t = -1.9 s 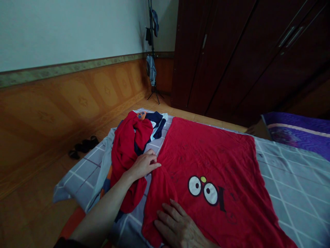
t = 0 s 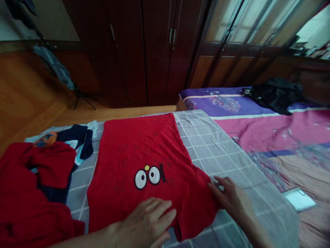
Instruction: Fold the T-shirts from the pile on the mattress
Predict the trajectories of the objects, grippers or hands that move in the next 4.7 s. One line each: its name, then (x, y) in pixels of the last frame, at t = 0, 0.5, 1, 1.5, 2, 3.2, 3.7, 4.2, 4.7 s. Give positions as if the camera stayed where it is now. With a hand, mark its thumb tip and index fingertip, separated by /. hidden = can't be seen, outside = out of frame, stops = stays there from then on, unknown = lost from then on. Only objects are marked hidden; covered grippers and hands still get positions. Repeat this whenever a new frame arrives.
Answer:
red T-shirt with cartoon eyes: (142, 169) (140, 167) (138, 165) (137, 165) (138, 164) (139, 161) (142, 160) stops
left hand: (169, 238)/(177, 213) (192, 229)/(190, 225) outside/(183, 247) (178, 185)/(177, 186) (180, 182)/(181, 171) (179, 179)/(189, 176) stops
right hand: (209, 182)/(211, 180) (215, 196)/(213, 196) (185, 203)/(176, 194) (188, 205)/(189, 200) (199, 223)/(195, 223) (184, 140)/(185, 142) (179, 128)/(180, 129) (175, 120)/(177, 122) (175, 119)/(178, 118)

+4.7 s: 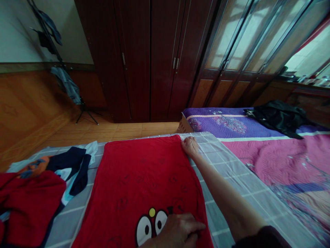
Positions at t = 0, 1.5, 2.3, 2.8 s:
red T-shirt with cartoon eyes: (146, 193) (140, 203) (140, 210) (140, 208)
left hand: (193, 238)/(208, 231) (189, 228)/(200, 217) (204, 226)/(205, 207) (214, 225)/(216, 208)
right hand: (182, 143)/(185, 141) (210, 213)/(201, 210) outside outside

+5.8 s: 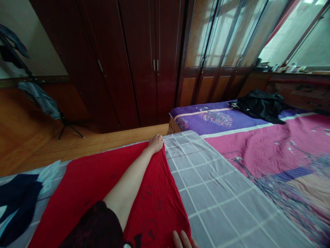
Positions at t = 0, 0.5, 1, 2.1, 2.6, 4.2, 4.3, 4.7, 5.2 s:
red T-shirt with cartoon eyes: (111, 189) (110, 190) (132, 215) outside outside hidden outside (115, 211) (118, 207)
left hand: (164, 140)/(163, 140) (162, 138)/(163, 139) (171, 153)/(167, 140) unknown

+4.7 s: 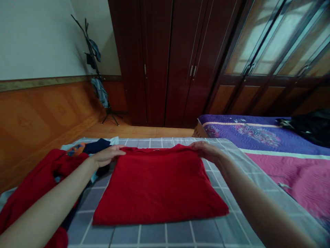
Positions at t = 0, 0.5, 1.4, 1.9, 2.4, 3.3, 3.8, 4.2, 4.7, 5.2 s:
left hand: (128, 156)/(132, 152) (131, 150)/(132, 143) (131, 157)/(132, 151) (131, 155)/(132, 149) (135, 150)/(138, 143) (133, 151)/(138, 150) (138, 155)/(140, 147) (136, 155)/(137, 147) (130, 156)/(136, 149) (119, 171)/(115, 175)
right hand: (192, 152)/(191, 153) (191, 152)/(190, 149) (191, 158)/(191, 157) (192, 153)/(191, 149) (187, 154)/(185, 145) (179, 163)/(182, 151) (179, 164)/(183, 151) (176, 164)/(182, 149) (162, 189)/(165, 170) (161, 188)/(165, 171)

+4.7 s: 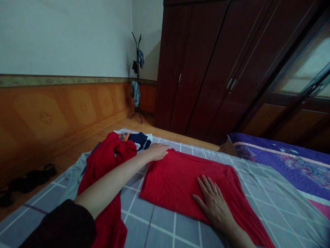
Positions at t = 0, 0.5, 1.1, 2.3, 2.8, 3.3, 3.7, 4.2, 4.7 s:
left hand: (168, 155)/(172, 150) (156, 165)/(152, 168) (159, 172)/(155, 170) (145, 194)/(149, 200) (166, 187)/(168, 171) (165, 208)/(169, 177) unknown

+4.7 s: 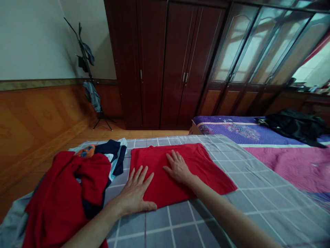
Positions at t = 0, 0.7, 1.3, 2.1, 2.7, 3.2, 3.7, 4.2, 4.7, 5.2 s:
right hand: (167, 163)/(171, 152) (165, 164)/(166, 161) (171, 160)/(175, 151) (196, 178)/(198, 165) (179, 183)/(178, 169) (192, 176)/(188, 165) (195, 176)/(190, 166) stops

